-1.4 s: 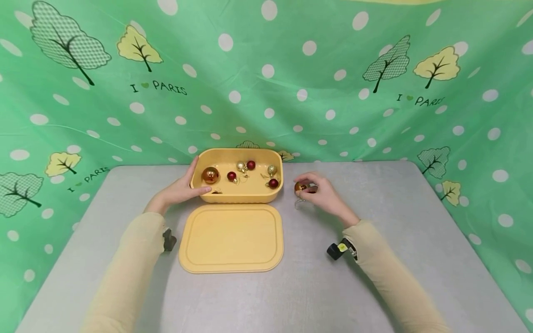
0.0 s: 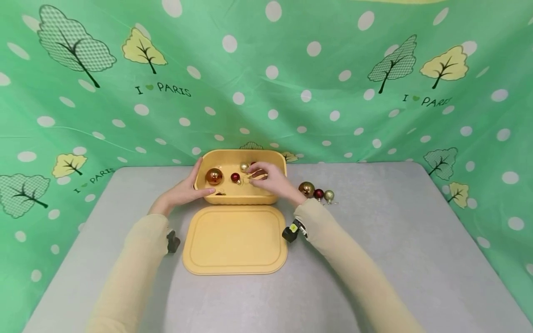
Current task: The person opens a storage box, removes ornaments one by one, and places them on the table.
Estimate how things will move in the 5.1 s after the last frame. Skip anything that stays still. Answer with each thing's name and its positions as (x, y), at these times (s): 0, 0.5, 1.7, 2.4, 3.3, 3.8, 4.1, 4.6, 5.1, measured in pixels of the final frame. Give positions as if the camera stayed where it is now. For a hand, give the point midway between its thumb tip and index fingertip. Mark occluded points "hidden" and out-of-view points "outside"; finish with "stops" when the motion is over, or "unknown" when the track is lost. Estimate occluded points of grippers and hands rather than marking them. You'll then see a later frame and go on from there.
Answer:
small red ball ornament: (236, 178) (236, 178) (232, 186) (233, 183) (257, 173) (277, 175) (291, 181) (313, 189) (334, 191)
right hand: (244, 177) (234, 176) (229, 186) (228, 183) (252, 173) (271, 176) (286, 181) (309, 189) (330, 191)

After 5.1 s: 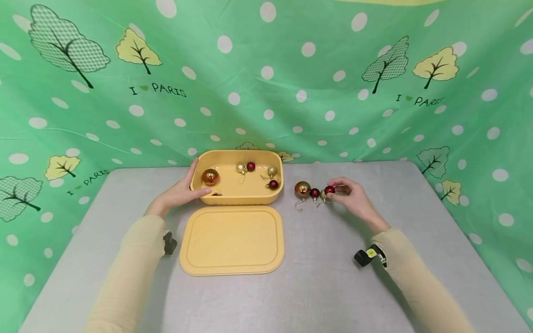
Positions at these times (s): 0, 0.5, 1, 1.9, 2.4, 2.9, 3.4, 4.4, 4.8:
right hand: (326, 191) (335, 191) (337, 195) (332, 192) (341, 187) (318, 179) (290, 181) (252, 174) (247, 175)

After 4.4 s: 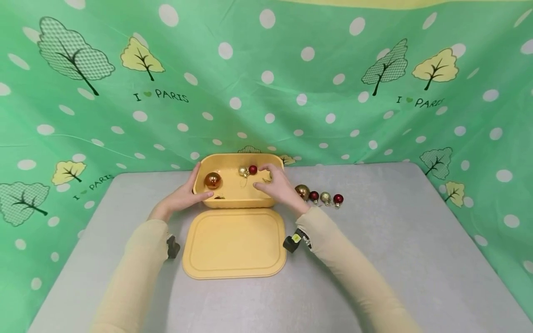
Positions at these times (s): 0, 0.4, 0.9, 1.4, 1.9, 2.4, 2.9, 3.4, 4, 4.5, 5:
small red ball ornament: hidden hidden (248, 187) (244, 181) (250, 173) (266, 176) (289, 183) (323, 188) (350, 197) (345, 197) (343, 198)
right hand: (254, 177) (249, 178) (241, 188) (238, 183) (245, 175) (261, 177) (286, 183) (321, 188) (348, 196) (345, 197) (343, 197)

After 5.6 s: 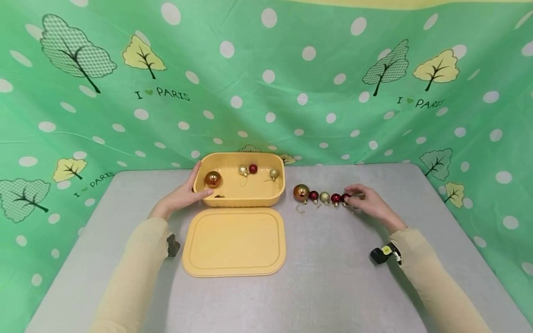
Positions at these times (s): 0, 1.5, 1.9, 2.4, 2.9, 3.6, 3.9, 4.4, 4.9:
right hand: (344, 195) (349, 190) (330, 184) (289, 185) (262, 185) (229, 183) (217, 181) (208, 175) (207, 183)

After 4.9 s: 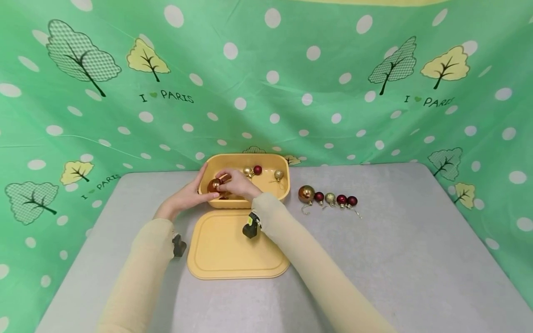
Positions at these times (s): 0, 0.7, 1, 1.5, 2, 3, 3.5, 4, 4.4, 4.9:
large gold ball ornament: (216, 186) (214, 188) (213, 191) (217, 186) (223, 180) (255, 184) (270, 186) (285, 191) (299, 198) (309, 208)
right hand: (212, 185) (212, 185) (208, 189) (212, 184) (218, 178) (252, 182) (268, 185) (284, 190) (297, 197) (308, 206)

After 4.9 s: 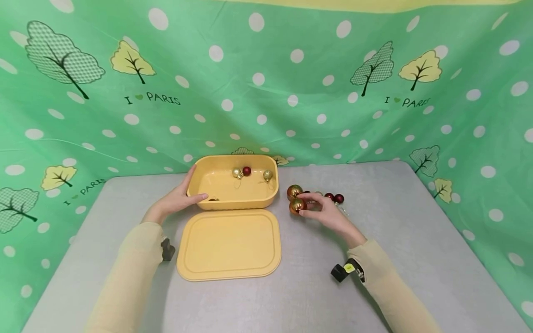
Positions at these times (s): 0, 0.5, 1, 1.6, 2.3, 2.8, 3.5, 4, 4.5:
right hand: (296, 205) (299, 210) (298, 208) (306, 205) (298, 192) (280, 188) (248, 189) (232, 196) (214, 197)

